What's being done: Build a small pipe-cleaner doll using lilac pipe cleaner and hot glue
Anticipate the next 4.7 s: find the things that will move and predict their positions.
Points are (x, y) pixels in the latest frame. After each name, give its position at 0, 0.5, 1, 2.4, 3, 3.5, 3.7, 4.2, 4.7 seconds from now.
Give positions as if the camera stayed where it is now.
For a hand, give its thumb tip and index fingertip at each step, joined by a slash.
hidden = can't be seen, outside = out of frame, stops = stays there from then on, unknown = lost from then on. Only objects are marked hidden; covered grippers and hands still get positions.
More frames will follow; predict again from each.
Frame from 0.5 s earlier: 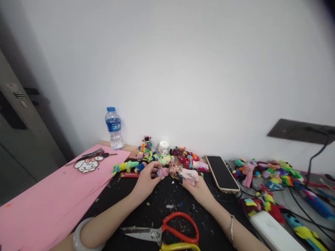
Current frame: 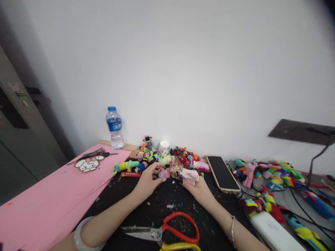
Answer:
pink and lilac pipe-cleaner doll piece: (164, 174) (163, 171) (162, 169) (163, 170) (148, 155) (161, 168) (161, 168) (143, 153) (164, 172)
pale pink hot glue gun: (186, 174) (186, 174) (187, 174) (187, 174) (174, 189) (173, 194) stops
left hand: (165, 178)/(165, 168) (164, 175)/(163, 165) (163, 173)/(162, 164) (164, 174)/(163, 165) (151, 158)/(145, 149) (163, 171)/(160, 159) (163, 172)/(160, 160) (146, 154)/(139, 147) (165, 174)/(167, 162)
right hand: (182, 181)/(178, 172) (182, 180)/(179, 172) (182, 180)/(179, 172) (183, 180)/(179, 173) (187, 195)/(176, 183) (185, 181)/(178, 169) (184, 181)/(179, 166) (189, 181)/(182, 170) (189, 181)/(182, 173)

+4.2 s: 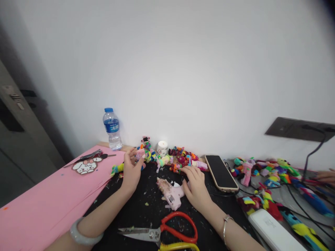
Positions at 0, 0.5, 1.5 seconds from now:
pink and lilac pipe-cleaner doll piece: (140, 154) (162, 172) (149, 161)
left hand: (143, 155)/(136, 148) (162, 174)/(165, 162) (151, 163)/(150, 158)

